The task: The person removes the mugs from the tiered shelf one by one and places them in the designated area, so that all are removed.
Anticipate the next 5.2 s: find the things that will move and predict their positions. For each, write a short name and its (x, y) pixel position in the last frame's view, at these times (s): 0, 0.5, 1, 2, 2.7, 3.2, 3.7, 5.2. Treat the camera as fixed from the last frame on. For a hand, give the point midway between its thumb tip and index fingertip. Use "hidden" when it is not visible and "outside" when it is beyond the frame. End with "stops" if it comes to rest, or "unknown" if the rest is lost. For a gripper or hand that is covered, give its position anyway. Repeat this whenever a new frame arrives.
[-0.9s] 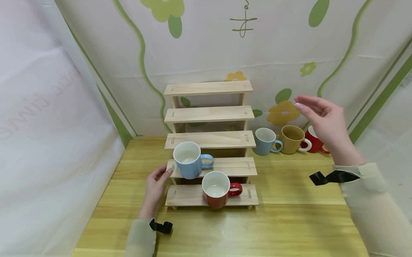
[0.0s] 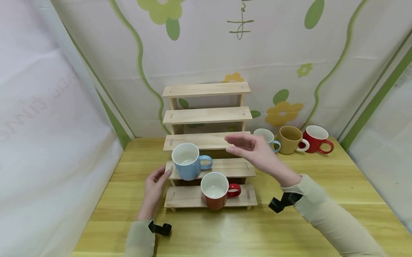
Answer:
light blue mug: (187, 161) (187, 161) (187, 161) (186, 161) (187, 161) (188, 161) (188, 155) (233, 141)
right hand: (228, 144) (213, 155) (207, 158) (202, 160) (203, 160) (205, 162) (206, 157) (254, 146)

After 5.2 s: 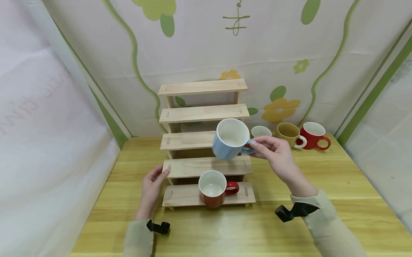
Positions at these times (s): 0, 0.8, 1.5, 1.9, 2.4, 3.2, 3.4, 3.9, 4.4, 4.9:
light blue mug: (230, 139) (261, 133) (285, 133) (285, 141) (279, 153) (277, 157) stops
right hand: (251, 144) (284, 142) (309, 143) (305, 150) (299, 160) (295, 163) (294, 163) (298, 160) (304, 143) (284, 143)

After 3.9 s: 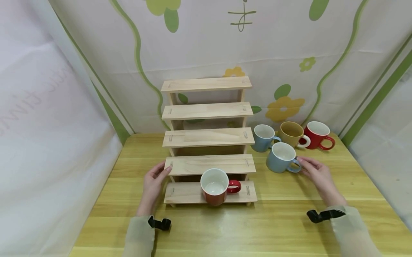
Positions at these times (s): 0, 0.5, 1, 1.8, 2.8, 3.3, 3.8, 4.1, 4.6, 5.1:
right hand: (301, 160) (309, 143) (288, 143) (248, 165) (233, 185) stops

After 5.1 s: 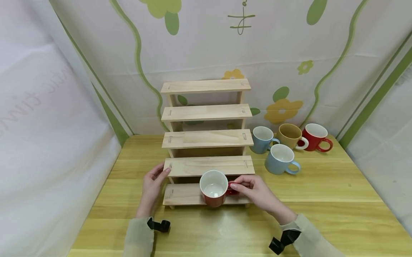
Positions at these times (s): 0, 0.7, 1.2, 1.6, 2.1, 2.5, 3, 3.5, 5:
red mug with white inside: (214, 188) (215, 188) (216, 187) (217, 186) (226, 181) (239, 172) (258, 160) (289, 146) (307, 156)
right hand: (232, 189) (234, 188) (236, 188) (236, 186) (247, 182) (261, 175) (280, 165) (314, 153) (327, 161)

